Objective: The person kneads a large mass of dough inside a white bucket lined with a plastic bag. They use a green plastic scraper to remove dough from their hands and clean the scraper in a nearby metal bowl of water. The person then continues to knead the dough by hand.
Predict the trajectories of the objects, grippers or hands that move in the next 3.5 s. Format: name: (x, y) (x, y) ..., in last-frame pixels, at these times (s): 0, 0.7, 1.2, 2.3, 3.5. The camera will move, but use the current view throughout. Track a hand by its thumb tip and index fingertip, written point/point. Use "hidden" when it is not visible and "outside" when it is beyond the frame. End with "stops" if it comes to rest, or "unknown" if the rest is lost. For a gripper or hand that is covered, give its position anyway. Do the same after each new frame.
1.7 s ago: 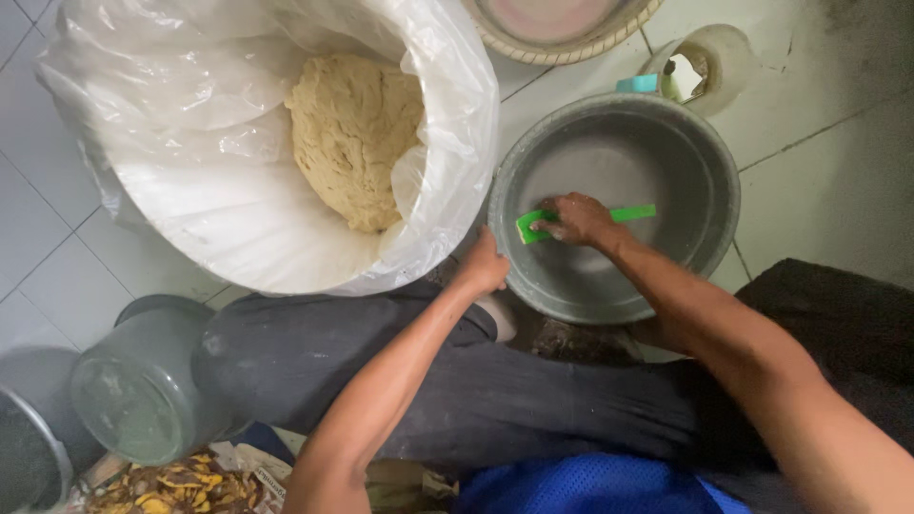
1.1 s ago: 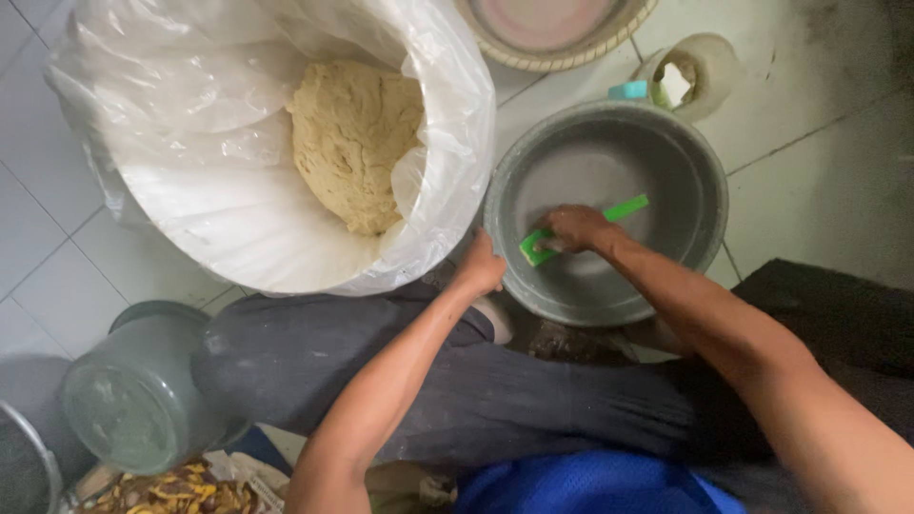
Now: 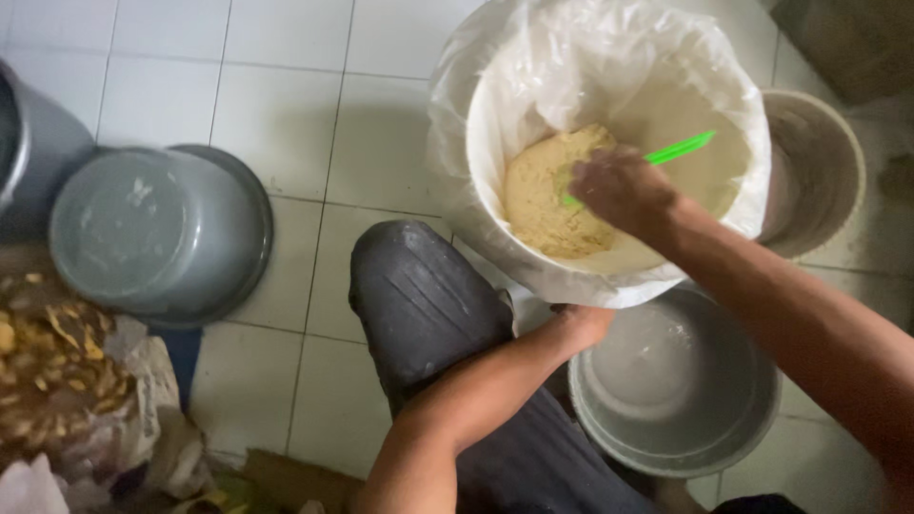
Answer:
green plastic scraper: (643, 161) (724, 221) (664, 251) outside (824, 341)
grey round basin: (674, 378) (699, 398) stops
left hand: (603, 323)/(599, 289) (730, 345)/(723, 298) (621, 320)/(631, 326) (204, 241)/(118, 103) (813, 337)/(823, 306)
right hand: (599, 188)/(599, 189) (751, 207)/(733, 179) (708, 250)/(687, 248) (591, 160)/(594, 144) outside

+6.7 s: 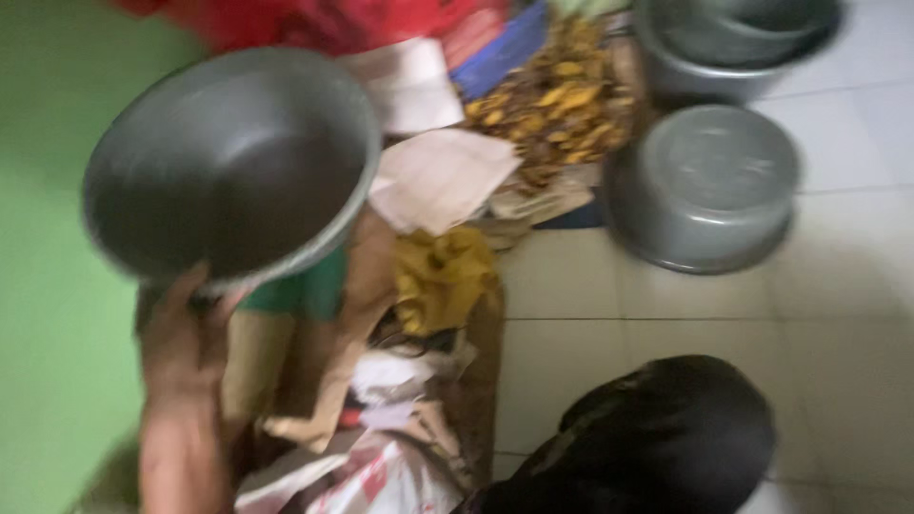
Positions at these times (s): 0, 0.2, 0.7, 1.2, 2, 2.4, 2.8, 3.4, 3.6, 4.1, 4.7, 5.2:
grey round basin: (231, 168) (393, 203) (755, 44) (815, 53) (815, 53) (815, 53) (815, 53) (815, 53) (815, 53) (815, 53) hidden hidden
left hand: (225, 282)/(202, 250) (352, 298)/(339, 265) (725, 69)/(685, 50) outside outside outside outside outside outside outside outside outside
right hand: (854, 421)/(850, 378) (855, 423)/(856, 388) outside outside outside outside outside outside outside outside outside outside

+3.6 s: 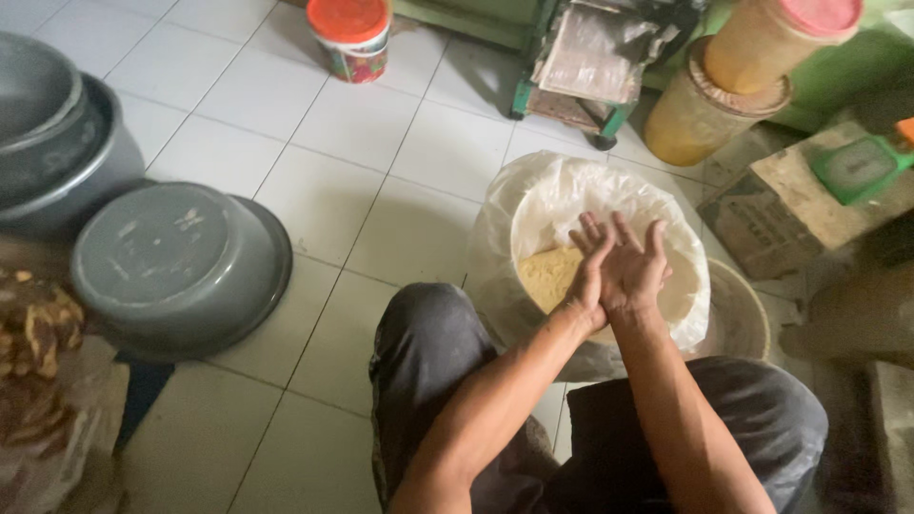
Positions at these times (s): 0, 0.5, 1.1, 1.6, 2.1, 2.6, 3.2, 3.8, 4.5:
left hand: (601, 230)/(618, 225) (643, 266)/(628, 281) (623, 254)/(593, 252) (667, 292)/(638, 266) (600, 230)/(605, 246) (604, 236)/(585, 243) (570, 220)/(561, 233) (600, 249)/(590, 249) (650, 268)/(604, 225)
right hand: (658, 226)/(612, 213) (588, 216)/(627, 179) (585, 305)/(597, 252) (583, 300)/(575, 266) (636, 273)/(601, 263) (628, 260)/(599, 253) (644, 269)/(602, 259) (581, 250)/(590, 220) (604, 264)/(600, 235)

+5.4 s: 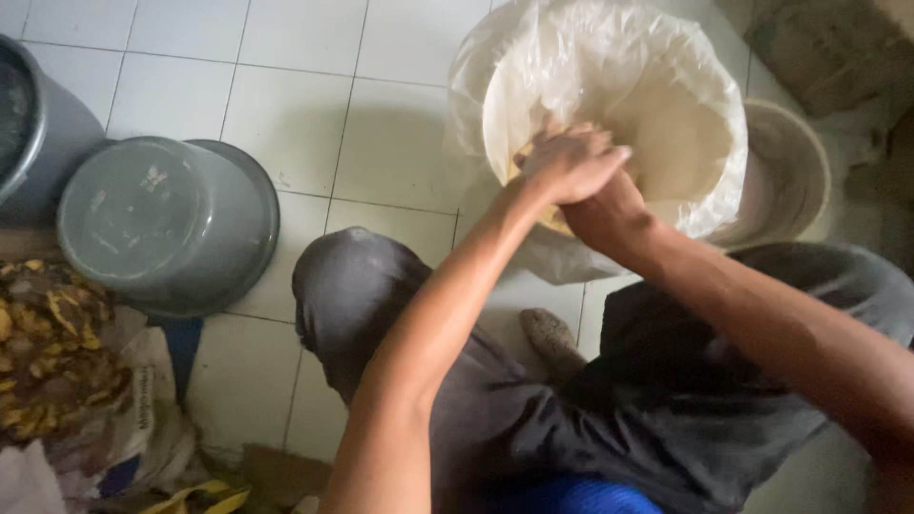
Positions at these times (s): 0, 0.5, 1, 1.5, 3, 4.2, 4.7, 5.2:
left hand: (649, 140)/(618, 172) (624, 131)/(610, 104) (570, 91)/(562, 91) (613, 118)/(591, 119) (642, 134)/(631, 127) (555, 91)/(529, 82) (553, 92)/(592, 95) (527, 63)/(598, 103)
right hand: (584, 166)/(559, 121) (552, 213)/(553, 146) (580, 182)/(565, 163) (675, 113)/(596, 112) (589, 116)/(581, 106) (588, 147)/(553, 141) (599, 117)/(563, 118) (571, 132)/(581, 103)

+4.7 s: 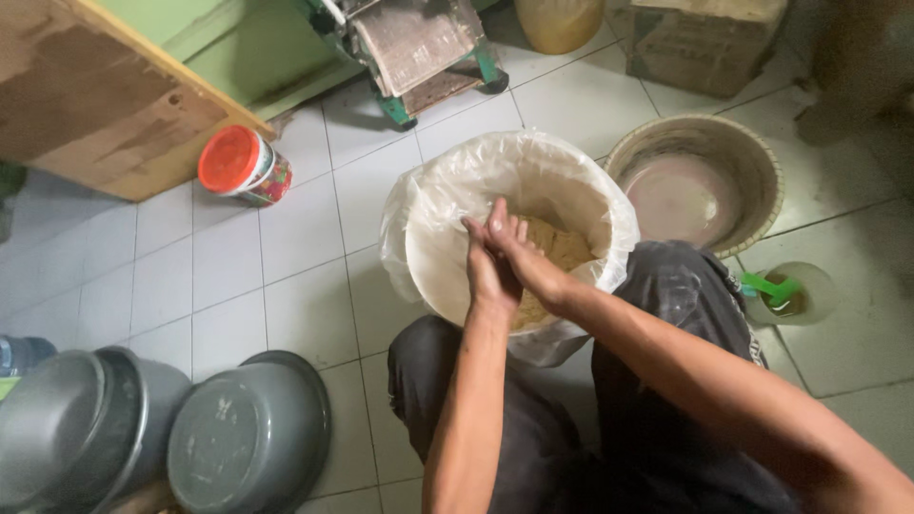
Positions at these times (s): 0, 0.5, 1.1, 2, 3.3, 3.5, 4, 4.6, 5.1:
left hand: (460, 222)/(500, 201) (428, 216)/(485, 222) (569, 225)/(526, 197) (622, 259)/(587, 213) (628, 206)/(574, 137) (519, 174)/(484, 157) (468, 203)/(488, 204) (528, 234)/(525, 222) (474, 227)/(512, 209)
right hand: (498, 225)/(486, 228) (485, 244)/(490, 214) (581, 241)/(549, 204) (577, 217)/(533, 189) (603, 218)/(555, 150) (531, 237)/(528, 192) (556, 217)/(524, 214) (530, 188)/(509, 199) (512, 228)/(506, 199)

